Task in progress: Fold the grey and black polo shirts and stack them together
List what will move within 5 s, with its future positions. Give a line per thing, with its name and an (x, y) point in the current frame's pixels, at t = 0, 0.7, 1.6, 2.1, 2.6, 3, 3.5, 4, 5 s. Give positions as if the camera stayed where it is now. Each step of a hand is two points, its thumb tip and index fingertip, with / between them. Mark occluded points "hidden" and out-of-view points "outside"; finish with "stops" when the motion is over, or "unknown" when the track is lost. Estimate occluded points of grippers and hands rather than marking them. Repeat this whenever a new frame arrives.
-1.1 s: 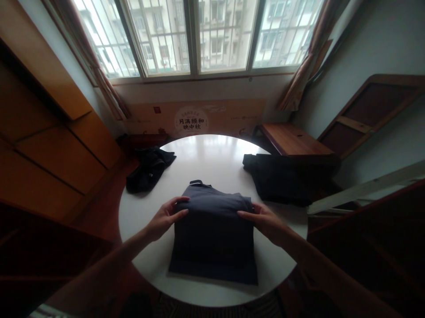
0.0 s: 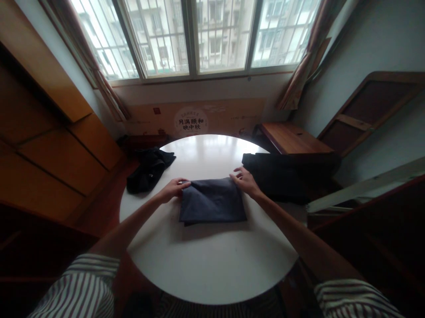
grey polo shirt: (212, 201) (208, 168) (214, 213) (213, 208) stops
left hand: (192, 183)/(192, 184) (190, 182)/(194, 176) (194, 200)/(193, 200) (194, 190)/(195, 192) (213, 188)/(214, 188) (227, 182)/(225, 184) (223, 181)/(222, 183) (223, 182)/(221, 183) (210, 236)/(214, 211)

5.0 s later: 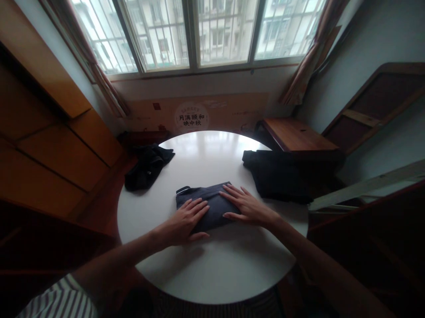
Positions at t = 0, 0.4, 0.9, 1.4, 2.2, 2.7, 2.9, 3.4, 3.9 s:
grey polo shirt: (211, 208) (210, 208) (214, 208) (212, 200) (206, 199) stops
left hand: (208, 235)/(212, 210) (178, 228)/(193, 218) (178, 175)/(181, 169) (213, 204)/(215, 199) (237, 193)/(232, 196) (240, 196)/(236, 197) (239, 199)/(234, 201) (240, 202)/(234, 205) (239, 206)/(233, 209)
right hand: (225, 217)/(219, 193) (235, 224)/(224, 198) (244, 182)/(245, 173) (239, 191)/(237, 193) (238, 187)/(234, 187) (235, 185)/(230, 186) (236, 186)/(228, 185) stops

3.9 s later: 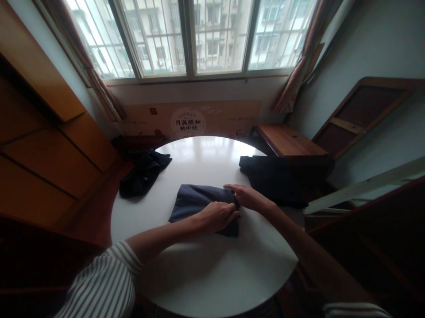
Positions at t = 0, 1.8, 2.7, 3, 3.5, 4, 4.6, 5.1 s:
grey polo shirt: (204, 207) (255, 179) (274, 181) stops
black polo shirt: (143, 173) (143, 173) (143, 173) (143, 173) (146, 170) (202, 209) (197, 202) (195, 203)
left hand: (237, 212)/(231, 215) (243, 150)/(242, 145) (290, 211)/(292, 190) (261, 236)/(273, 228) (152, 170)/(139, 164) (187, 219)/(193, 214) (179, 170)/(179, 166) (158, 200)/(163, 202)
right hand: (236, 194)/(224, 190) (279, 185)/(282, 173) (259, 152)/(261, 147) (234, 155)/(234, 150) (215, 186)/(218, 193) (219, 179)/(217, 171) (221, 175)/(222, 174) (224, 181)/(225, 186)

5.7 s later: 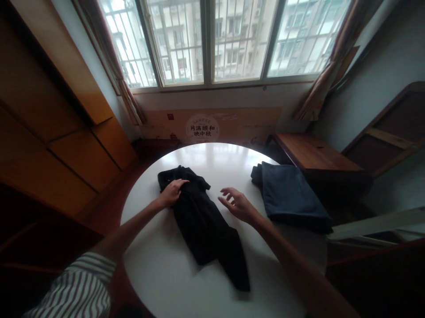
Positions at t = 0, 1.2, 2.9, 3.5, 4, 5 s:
black polo shirt: (203, 221) hidden (214, 225) (213, 221) (216, 226) (218, 229)
right hand: (219, 199)/(219, 194) (216, 204)/(215, 195) (230, 207)/(226, 201) (213, 219)/(202, 212) (228, 220)/(223, 183) (238, 188)/(232, 190)

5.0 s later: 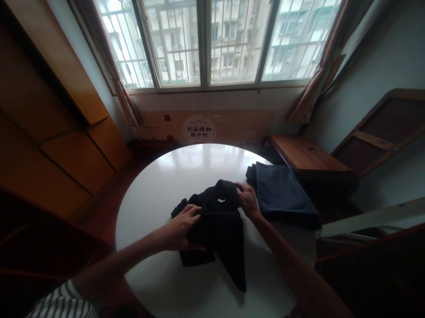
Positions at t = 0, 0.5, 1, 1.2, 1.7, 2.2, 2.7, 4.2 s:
black polo shirt: (214, 224) (200, 210) (203, 204) (205, 207) (203, 208) (203, 227) (203, 226) (201, 202)
right hand: (233, 187)/(228, 189) (236, 187)/(232, 188) (209, 174)/(213, 172) (220, 206)/(227, 197) (230, 240)/(224, 214) (260, 228)/(258, 223) (210, 182)/(213, 174) (259, 255)/(245, 242)

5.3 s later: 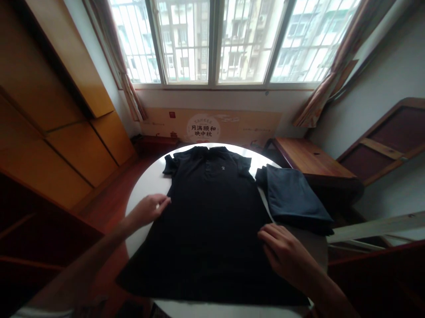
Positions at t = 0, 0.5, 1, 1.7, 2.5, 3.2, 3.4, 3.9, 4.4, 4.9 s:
black polo shirt: (212, 225) (212, 223) (211, 223) (210, 223) (208, 213) (208, 213) (208, 213) (208, 213) (208, 213) (215, 210)
left hand: (168, 200)/(168, 204) (165, 169)/(165, 171) unknown
right hand: (267, 244)/(258, 247) (209, 221)/(204, 208) unknown

